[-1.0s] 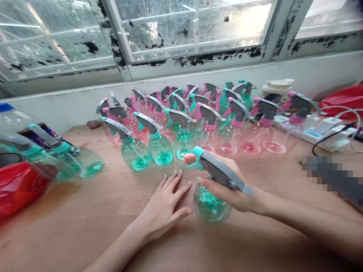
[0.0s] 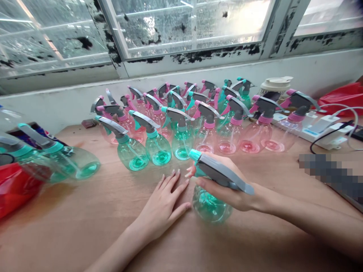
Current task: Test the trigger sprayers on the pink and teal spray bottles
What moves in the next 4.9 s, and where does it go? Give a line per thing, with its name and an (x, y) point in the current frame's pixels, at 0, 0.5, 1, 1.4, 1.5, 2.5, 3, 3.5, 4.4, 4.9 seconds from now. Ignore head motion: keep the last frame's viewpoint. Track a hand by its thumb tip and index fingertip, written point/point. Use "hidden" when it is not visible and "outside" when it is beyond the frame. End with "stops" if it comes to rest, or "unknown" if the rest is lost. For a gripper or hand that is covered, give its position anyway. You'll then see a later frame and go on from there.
teal spray bottle with grey trigger head: (213, 190) (212, 188) (211, 188) (214, 189) (214, 190) (141, 212) (93, 180) (98, 165) (99, 154) (99, 154)
teal spray bottle with grey trigger head: (130, 147) (130, 147) (130, 147) (130, 147) (130, 147) (130, 147) (130, 147) (130, 147) (131, 154) (140, 204)
left hand: (190, 204)/(190, 181) (190, 205)/(189, 182) (191, 204)/(190, 182) (190, 203)/(190, 181) (190, 202)/(189, 181) (149, 227)/(138, 198) (99, 188)/(79, 176) (104, 175)/(84, 163) (100, 170)/(81, 158) (142, 233)/(129, 193)
right hand: (197, 182)/(197, 181) (197, 181)/(191, 169) (197, 181)/(191, 170) (199, 179)/(199, 181) (199, 180)/(200, 181) (100, 234)/(118, 174) (157, 233)/(158, 211) (125, 187)/(141, 168) (116, 159)/(135, 143) (122, 227)/(144, 187)

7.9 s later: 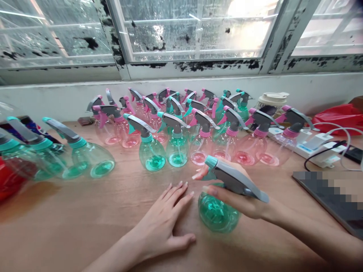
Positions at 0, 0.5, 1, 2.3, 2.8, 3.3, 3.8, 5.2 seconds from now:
teal spray bottle with grey trigger head: (220, 198) (221, 199) (220, 198) (220, 200) (220, 200) (220, 201) (222, 203) (226, 207)
right hand: (205, 191)/(202, 182) (208, 193)/(197, 175) (209, 192)/(199, 169) (209, 190)/(201, 173) (208, 191)/(198, 169) (206, 189)/(204, 184) (208, 192)/(199, 166) (208, 194)/(208, 193)

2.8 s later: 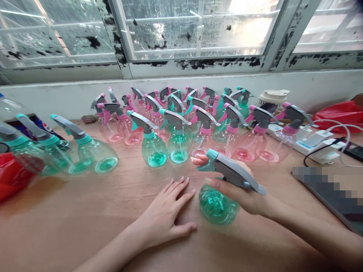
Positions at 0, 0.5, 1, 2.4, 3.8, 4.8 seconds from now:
teal spray bottle with grey trigger head: (220, 191) (219, 192) (221, 193) (225, 197) (122, 202) (124, 151)
right hand: (208, 183)/(199, 162) (206, 181)/(205, 176) (208, 183)/(200, 159) (208, 185)/(208, 184) (108, 214)/(115, 198) (116, 151)/(125, 139)

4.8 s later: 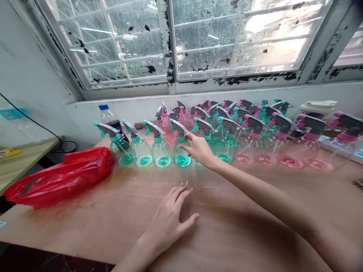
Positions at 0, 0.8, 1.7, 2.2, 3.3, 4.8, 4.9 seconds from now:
teal spray bottle with grey trigger head: (204, 138) (204, 138) (221, 169) (288, 193) (309, 178) stops
left hand: (194, 214)/(194, 193) (193, 212)/(194, 191) (219, 198)/(209, 170) (281, 223)/(271, 181) (257, 213)/(255, 182) (256, 215)/(252, 185) (257, 215)/(253, 185)
right hand: (179, 146)/(183, 137) (210, 150)/(215, 141) (215, 179)/(225, 163) (292, 195)/(275, 159) (288, 171)/(287, 170) (284, 173)/(275, 160) (285, 173)/(279, 163)

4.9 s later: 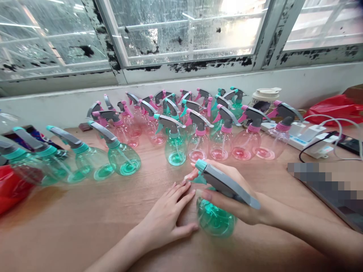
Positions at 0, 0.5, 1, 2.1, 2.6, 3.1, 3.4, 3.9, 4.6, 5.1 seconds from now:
right hand: (200, 195)/(195, 183) (200, 193)/(192, 179) (201, 196)/(192, 180) (202, 195)/(198, 185) (202, 195)/(194, 178) (202, 196)/(195, 180) (201, 192)/(200, 186) (202, 194)/(196, 176) (202, 195)/(196, 176) (202, 190)/(202, 189)

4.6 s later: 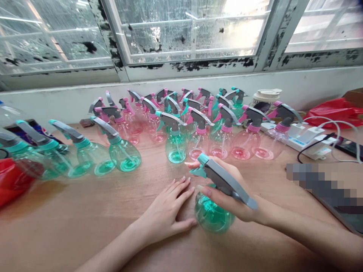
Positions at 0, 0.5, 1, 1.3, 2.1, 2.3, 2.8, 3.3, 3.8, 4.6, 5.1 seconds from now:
teal spray bottle with grey trigger head: (215, 198) (217, 199) (216, 200) (216, 204) (167, 186) (153, 173) (149, 153) (149, 146) stops
teal spray bottle with grey trigger head: (175, 141) (175, 141) (175, 141) (175, 141) (175, 141) (175, 141) (175, 141) (175, 141) (175, 141) (173, 146) (188, 180)
left hand: (195, 223)/(197, 189) (196, 223)/(198, 190) (194, 223)/(196, 190) (196, 223)/(196, 189) (178, 207)/(170, 178) (159, 191)/(154, 168) (134, 197)/(134, 184) (133, 200)/(136, 192) (134, 198)/(137, 189) (135, 197)/(137, 187) (181, 209)/(170, 175)
right hand: (201, 190)/(196, 171) (201, 185)/(202, 184) (202, 210)/(191, 170) (209, 218)/(202, 171) (161, 182)/(164, 177) (146, 177)/(154, 160) (145, 158)/(149, 139) (152, 159)/(152, 139) (175, 145)/(183, 131) (168, 150)/(178, 136) (181, 188)/(191, 164)

